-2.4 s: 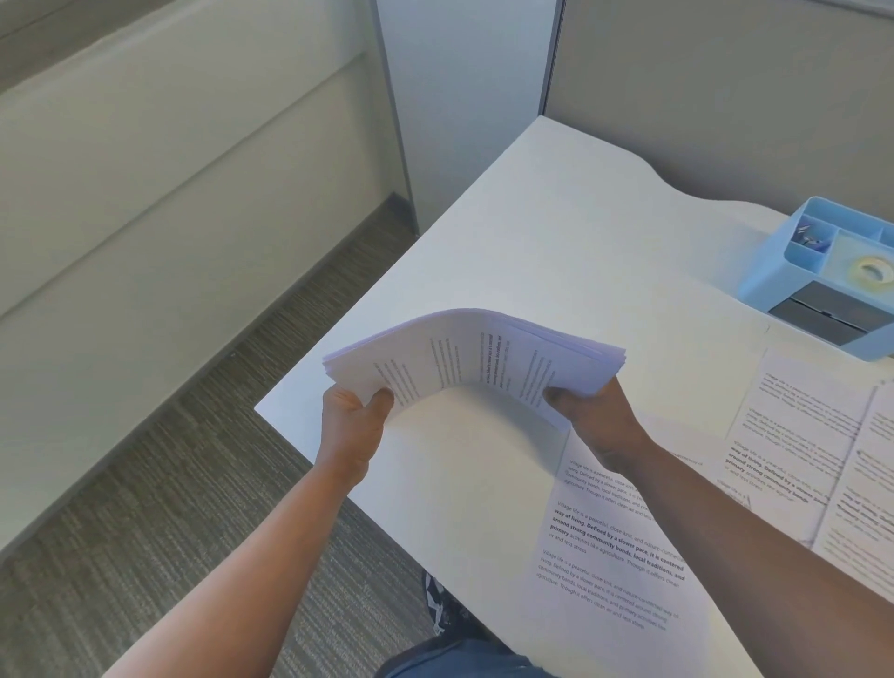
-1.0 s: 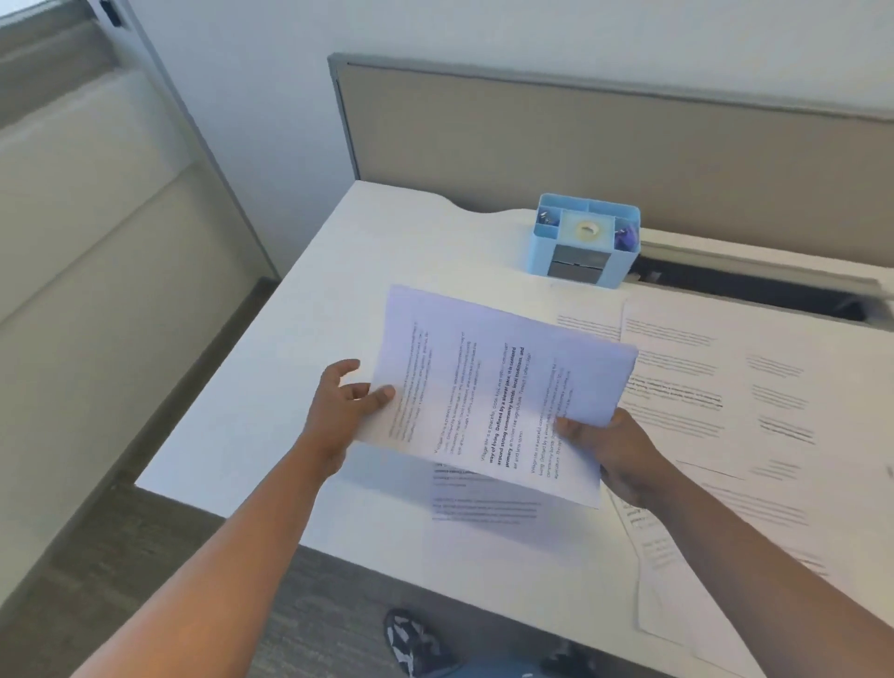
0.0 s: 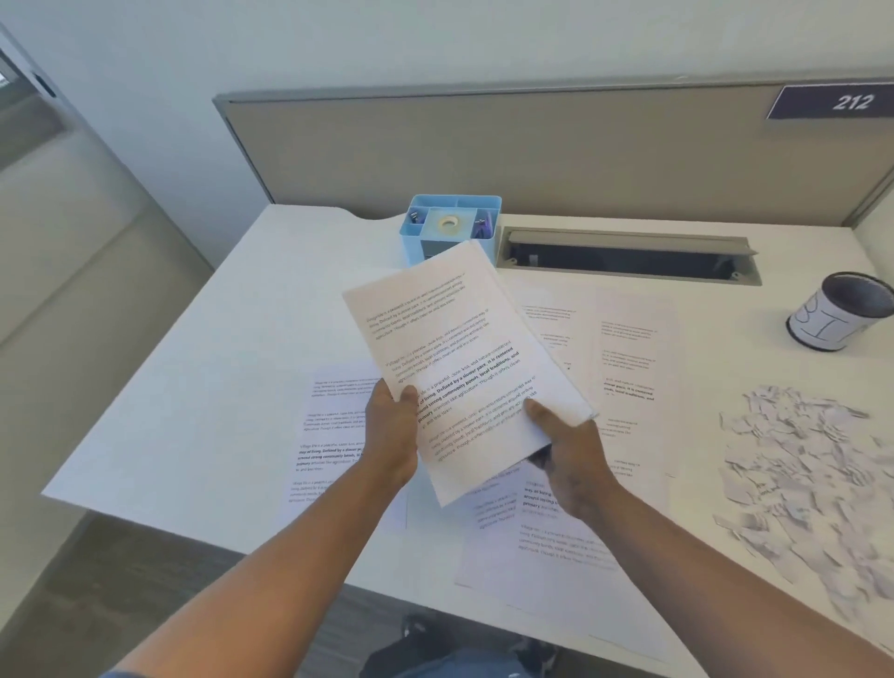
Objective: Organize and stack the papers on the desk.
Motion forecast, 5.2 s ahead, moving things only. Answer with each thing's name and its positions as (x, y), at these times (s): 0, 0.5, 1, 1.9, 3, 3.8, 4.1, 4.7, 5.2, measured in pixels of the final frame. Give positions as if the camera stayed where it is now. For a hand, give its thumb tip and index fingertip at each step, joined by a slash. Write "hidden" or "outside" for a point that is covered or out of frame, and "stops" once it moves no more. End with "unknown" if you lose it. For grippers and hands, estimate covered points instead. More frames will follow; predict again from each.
stack of printed papers: (464, 366) (453, 418) (435, 472) (462, 397) (463, 399) (467, 395) (468, 394) (468, 393) (476, 389)
printed paper sheet: (339, 445) (339, 445) (339, 445) (339, 445) (339, 445) (349, 434) (349, 432) (295, 338) (375, 387)
left hand: (407, 390)/(412, 373) (390, 418)/(401, 403) (372, 460)/(385, 447) (363, 397)/(355, 393) (360, 412)/(319, 379) (359, 428)/(301, 407) (344, 422)/(318, 414) (268, 313)/(271, 311) (349, 353)/(352, 358)
right hand: (529, 404)/(530, 392) (505, 433)/(500, 419) (485, 483)/(479, 468) (494, 396)/(493, 389) (489, 400)/(487, 396) (495, 396)/(495, 392) (495, 396)/(496, 392) (494, 397)/(495, 393) (472, 394)/(471, 384)

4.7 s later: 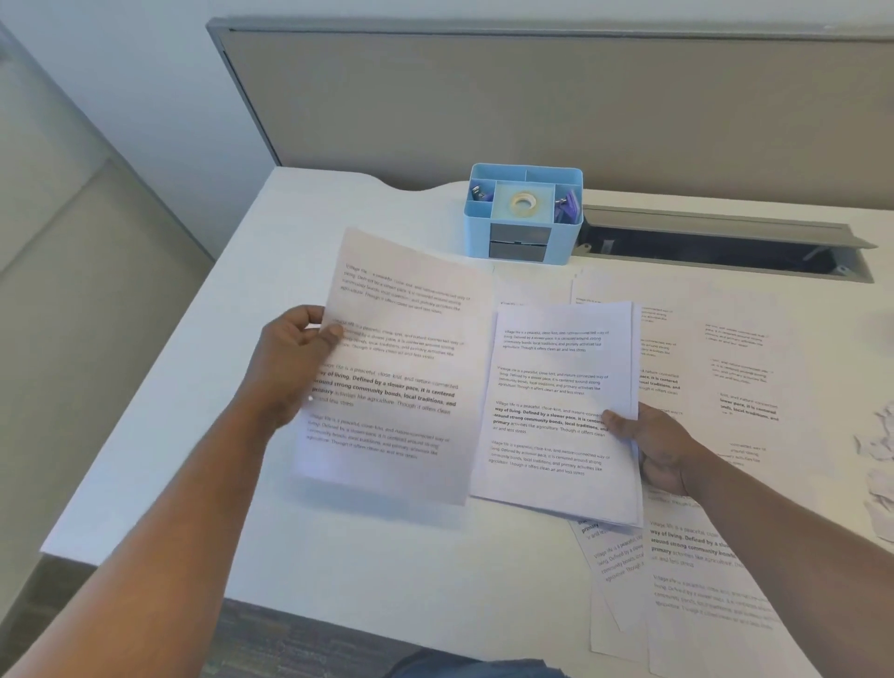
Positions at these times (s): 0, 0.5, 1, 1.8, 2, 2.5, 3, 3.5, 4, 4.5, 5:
stack of printed papers: (563, 411) (596, 418) (531, 422) (527, 359) (536, 362) (615, 409) (693, 428) (578, 398) (491, 378) stops
printed paper sheet: (395, 370) (485, 424) (522, 424) hidden hidden hidden hidden hidden hidden hidden hidden
few printed paper sheets: (659, 366) (659, 366) (659, 366) (659, 366) (659, 366) (659, 366) (659, 366) (659, 366) (659, 366) (628, 370) (631, 365)
left hand: (339, 328)/(343, 326) (434, 372)/(436, 378) (474, 394)/(473, 374) (469, 367)/(469, 346) (475, 380)/(482, 363) (564, 412)/(568, 394) (639, 439)/(639, 422) (521, 406)/(525, 386) (453, 388)/(457, 371) stops
right hand: (600, 419)/(594, 410) (593, 425)/(585, 410) (615, 387)/(581, 393) (573, 396)/(567, 377) (568, 401)/(563, 384) (666, 435)/(655, 418) (740, 439)/(721, 427) (628, 401)/(613, 390) (670, 384)/(701, 370) (653, 383)/(705, 379) (679, 379)/(680, 371)

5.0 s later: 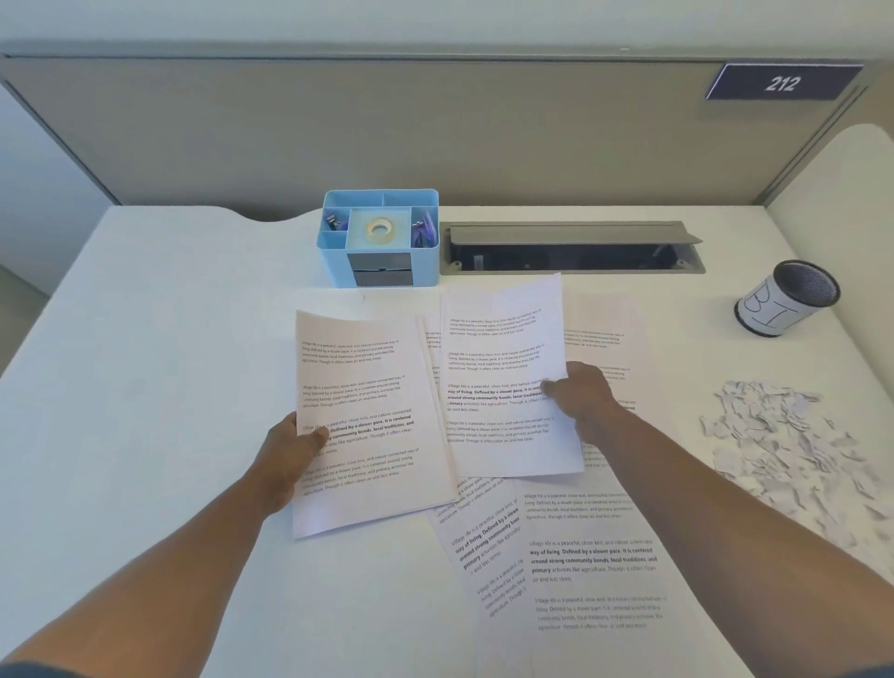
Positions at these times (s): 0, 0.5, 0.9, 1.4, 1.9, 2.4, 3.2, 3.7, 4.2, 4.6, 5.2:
stack of printed papers: (372, 422) (371, 424) (332, 430) (380, 420) (370, 421) stops
few printed paper sheets: (506, 380) (507, 367) (389, 396) (381, 409) (369, 411) (374, 412) hidden hidden hidden hidden hidden
pair of printed paper sheets: (608, 350) (608, 350) (608, 350) (608, 350) (608, 350) (608, 350) (596, 362) (579, 360) (582, 357) (581, 329) (564, 245)
left hand: (323, 433)/(328, 418) (328, 441)/(334, 419) (313, 396)/(337, 411) (327, 419)/(332, 417) (343, 420)/(336, 417) stops
right hand: (546, 390)/(546, 382) (547, 388)/(536, 380) (444, 405)/(441, 401) (456, 409)/(446, 406) (432, 420)/(431, 413) (434, 413)/(438, 415) (600, 375)/(628, 365) (620, 389)/(650, 377) (614, 372)/(621, 374) (636, 334)/(631, 323) (636, 261)/(621, 264)

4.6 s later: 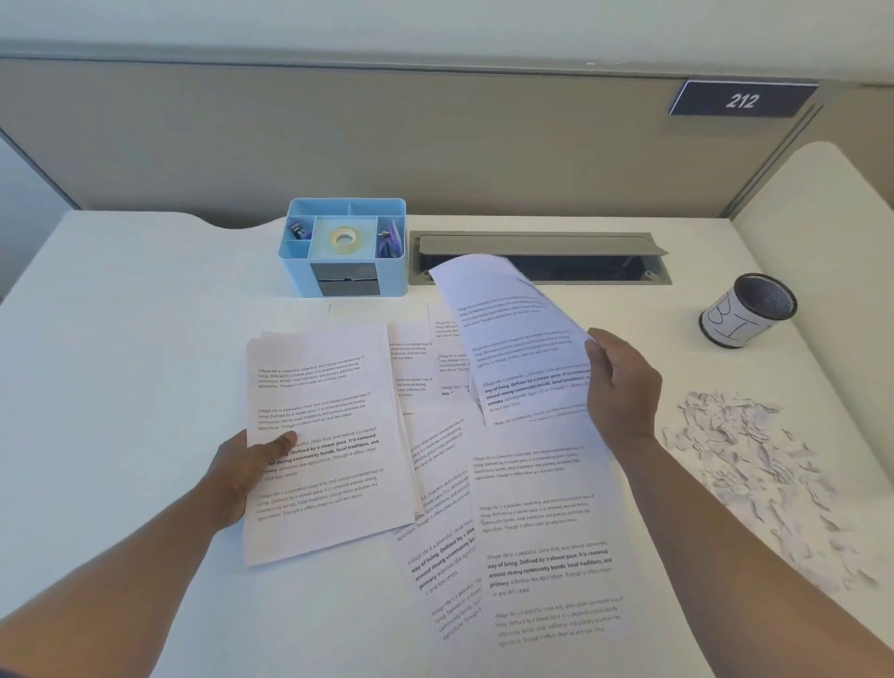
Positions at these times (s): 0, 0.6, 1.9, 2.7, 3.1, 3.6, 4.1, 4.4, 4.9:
stack of printed papers: (330, 440) (327, 440) (316, 436) (318, 376) (328, 382) (329, 389) (334, 393) (329, 394) (310, 340)
pair of printed paper sheets: (520, 350) (499, 265) (315, 424) hidden hidden hidden hidden hidden hidden
left hand: (298, 436)/(291, 430) (297, 435)/(290, 429) (272, 427)/(274, 418) (266, 392)/(260, 375) (302, 345)/(172, 257) (375, 386)/(356, 312) (314, 363)/(282, 285) (284, 351)/(305, 328) (183, 339)/(189, 316)
right hand: (594, 348)/(590, 337) (588, 277)/(573, 279) (372, 410)/(393, 380) (376, 386)/(368, 364) (384, 395)/(370, 376) (377, 398)/(369, 380) (377, 400)/(367, 384) (374, 394)/(360, 380) (432, 376)/(451, 331)

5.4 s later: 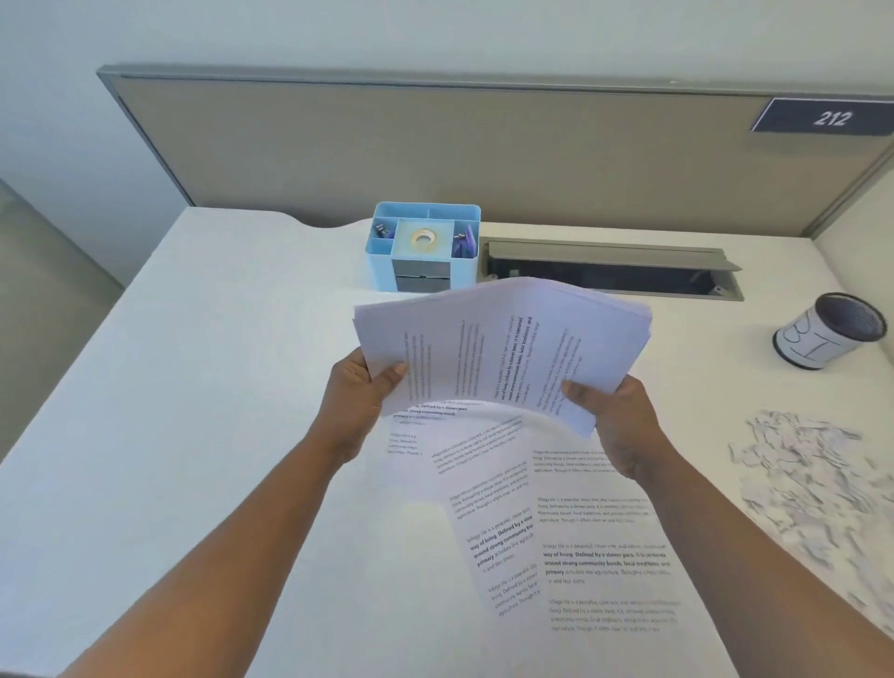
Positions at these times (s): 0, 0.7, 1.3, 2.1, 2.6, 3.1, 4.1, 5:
stack of printed papers: (500, 352) (522, 392) (519, 394) (515, 395) (510, 380) (475, 371) (520, 455) (667, 475)
left hand: (402, 366)/(406, 348) (430, 394)/(428, 367) (433, 399)/(436, 375) (426, 392)/(431, 376) (375, 353)/(395, 364) (441, 399)/(437, 371) (476, 447)/(479, 432) (534, 498)/(521, 488)
right hand: (562, 387)/(563, 366) (585, 424)/(591, 401) (582, 426)/(589, 405) (581, 424)/(581, 405) (560, 440)/(553, 412) (540, 435)/(534, 414) (551, 465)/(545, 453) (701, 496)/(690, 479)

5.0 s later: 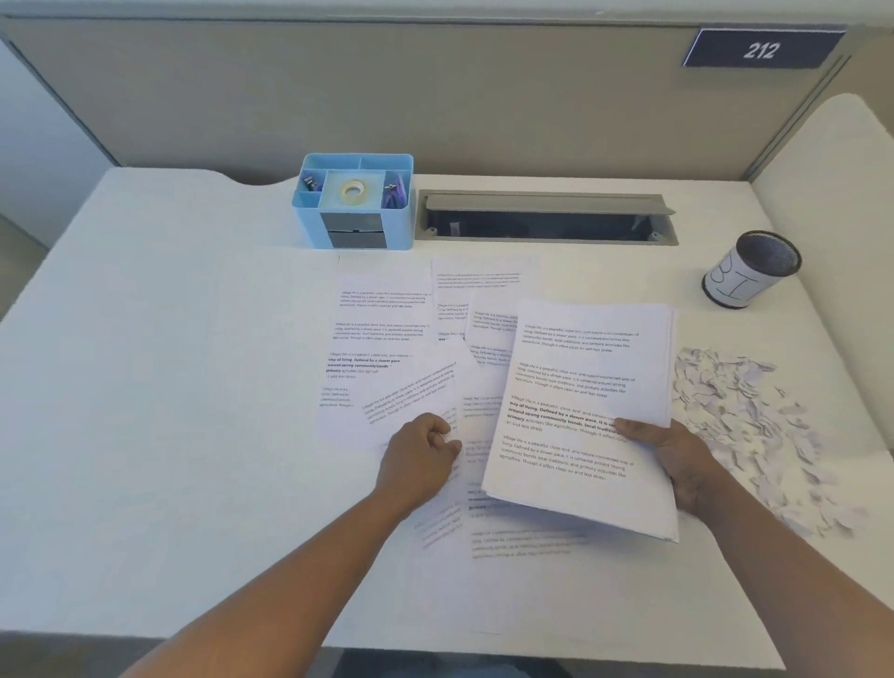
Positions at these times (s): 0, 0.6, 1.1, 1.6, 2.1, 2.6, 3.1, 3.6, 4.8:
stack of printed papers: (587, 412) (593, 416) (561, 406) (546, 418) (551, 416) (586, 406) (559, 425) (537, 423) (602, 415)
printed paper sheets: (524, 510) (539, 494) (480, 473) (470, 473) (453, 419) (519, 427) (534, 448) (580, 438) hidden
left hand: (457, 440)/(446, 432) (486, 457)/(461, 462) (417, 442)/(404, 459) (415, 437)/(414, 435) (370, 355)/(375, 350) (410, 366)/(410, 354) (443, 407)/(439, 395) (478, 397)/(466, 377) (507, 487)/(463, 474)
right hand: (615, 429)/(608, 415) (622, 427)/(611, 413) (592, 416)/(581, 403) (578, 425)/(568, 411) (578, 424)/(570, 411) (581, 420)/(569, 406) (602, 385)/(565, 397) (583, 419)/(566, 405) (643, 427)/(626, 413)

